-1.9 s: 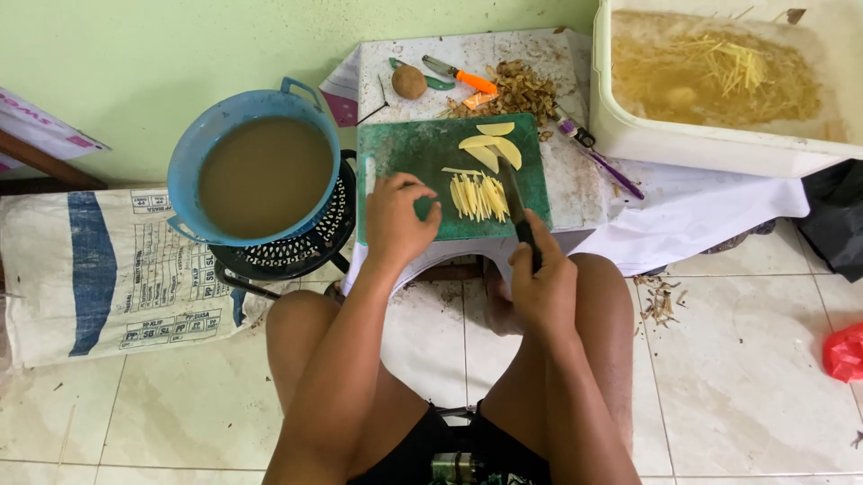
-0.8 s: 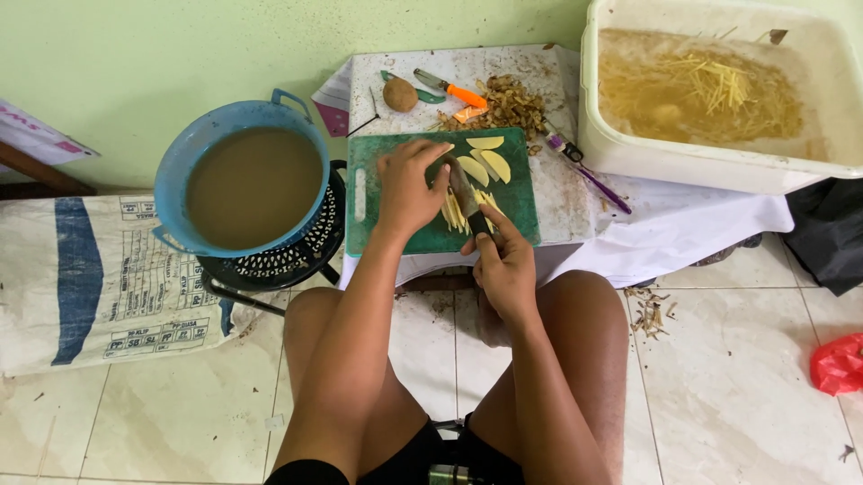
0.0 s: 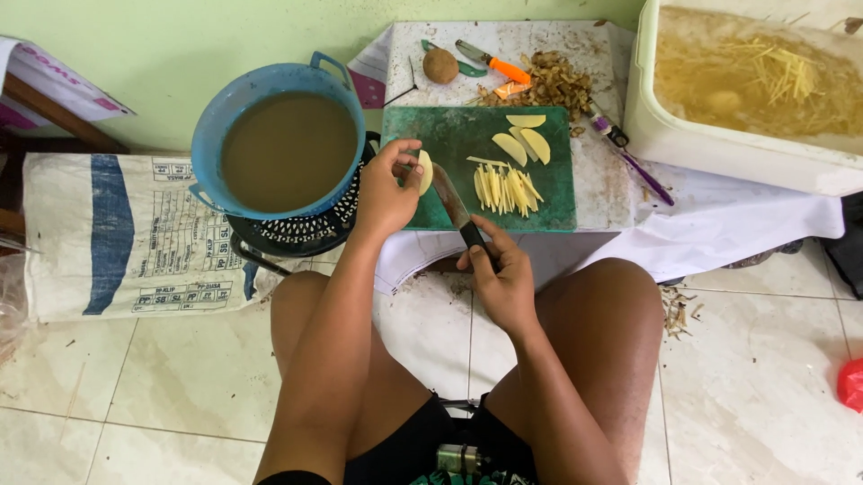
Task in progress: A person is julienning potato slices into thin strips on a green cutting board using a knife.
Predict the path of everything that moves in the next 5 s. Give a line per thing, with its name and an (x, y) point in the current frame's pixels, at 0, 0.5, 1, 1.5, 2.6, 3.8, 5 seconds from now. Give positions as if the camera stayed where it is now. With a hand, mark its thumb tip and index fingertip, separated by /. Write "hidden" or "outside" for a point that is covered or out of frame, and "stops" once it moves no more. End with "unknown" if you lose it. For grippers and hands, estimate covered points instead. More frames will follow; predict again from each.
black-handled kitchen knife: (461, 220) (457, 217) (466, 209) (448, 222) (440, 223) (436, 213) (440, 226)
potato slice: (423, 171) (430, 168) (414, 182) (423, 201) stops
left hand: (414, 169)/(417, 146) (418, 179)/(421, 155) (403, 171)/(415, 165) (420, 179)/(422, 153) (421, 212)/(422, 210) stops
right hand: (479, 251)/(471, 217) (475, 253)/(469, 217) (480, 246)/(478, 211) (460, 259)/(456, 224) (453, 263)/(445, 227) (444, 252)/(440, 217) (452, 270)/(446, 236)

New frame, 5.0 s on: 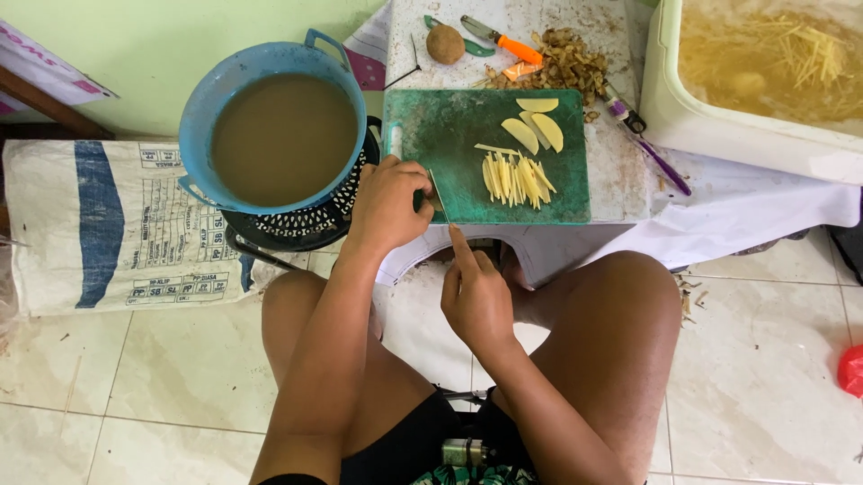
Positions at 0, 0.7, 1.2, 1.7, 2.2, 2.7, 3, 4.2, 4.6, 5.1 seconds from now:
black-handled kitchen knife: (448, 220) (449, 219) (493, 204) (480, 209) (447, 217) (444, 217) (444, 216) (438, 202) (447, 223) (442, 209)
right hand: (461, 267)/(454, 231) (463, 264)/(455, 227) (501, 251)/(498, 211) (490, 253)/(485, 216) (459, 261)/(452, 224) (456, 263)/(448, 225) (455, 263)/(448, 224) (448, 245)/(444, 207) (463, 274)/(455, 236) (454, 253)/(446, 216)

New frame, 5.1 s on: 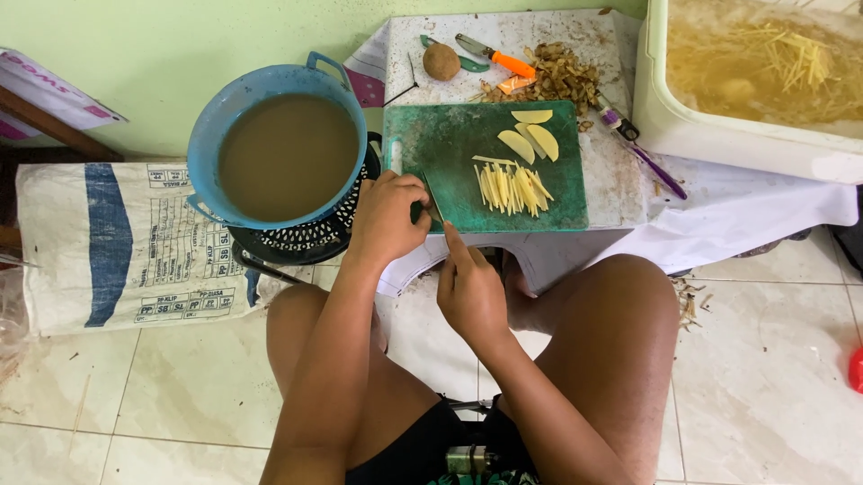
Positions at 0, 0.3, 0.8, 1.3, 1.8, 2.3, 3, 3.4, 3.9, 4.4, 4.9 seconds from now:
black-handled kitchen knife: (442, 220) (451, 240) (442, 219) (477, 214) (502, 210) (449, 223) (440, 225) (441, 225) (439, 216) (439, 219) (445, 236)
right hand: (456, 262)/(446, 226) (471, 291)/(458, 254) (454, 260)/(446, 227) (485, 261)/(479, 223) (508, 251)/(507, 214) (460, 268)/(452, 231) (453, 270)/(444, 233) (453, 271)/(445, 233) (451, 262)/(444, 224) (450, 263)/(443, 227) (461, 286)/(453, 248)

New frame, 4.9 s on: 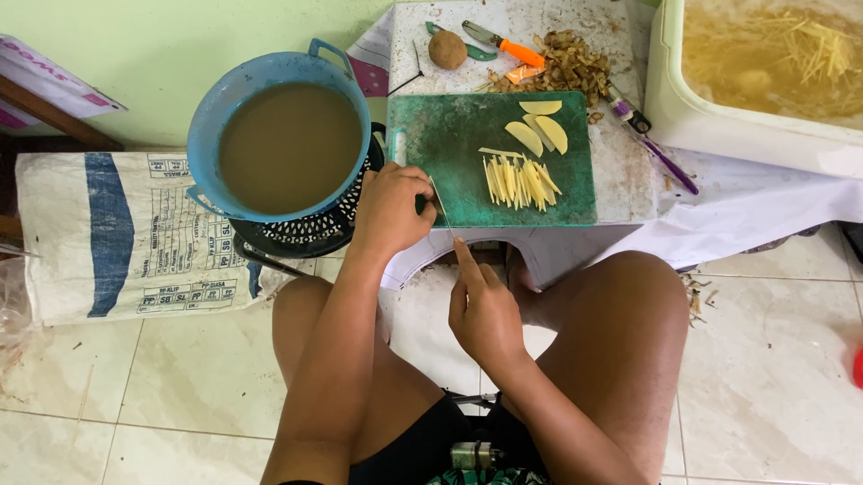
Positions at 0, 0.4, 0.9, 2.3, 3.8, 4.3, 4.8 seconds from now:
black-handled kitchen knife: (450, 230) (444, 213) (458, 242) (453, 215) (513, 206) (505, 208) (532, 203)
right hand: (467, 282)/(458, 243) (455, 258)/(450, 221) (483, 300)/(467, 261) (465, 263)/(459, 222) (520, 252)/(516, 213) (512, 257)/(508, 216) (538, 247)/(540, 209)

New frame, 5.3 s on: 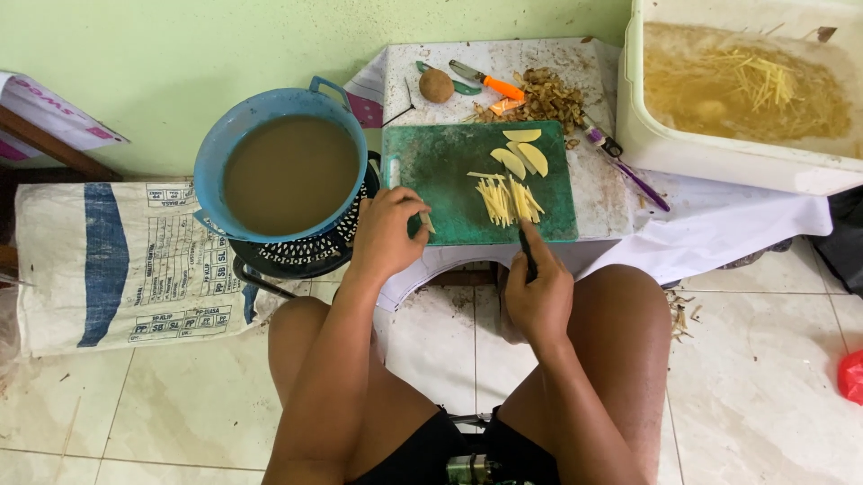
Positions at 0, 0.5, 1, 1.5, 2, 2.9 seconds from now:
black-handled kitchen knife: (519, 221) (508, 215) (507, 220) (445, 234) (437, 239) (436, 238)
left hand: (424, 226)/(429, 214) (480, 232)/(505, 204) (473, 226)/(501, 193) (419, 227)/(421, 226) stops
right hand: (520, 256)/(521, 219) (524, 261)/(511, 228) (523, 264)/(511, 229) (462, 281)/(454, 244) (452, 286)/(443, 249) (449, 287)/(440, 246)

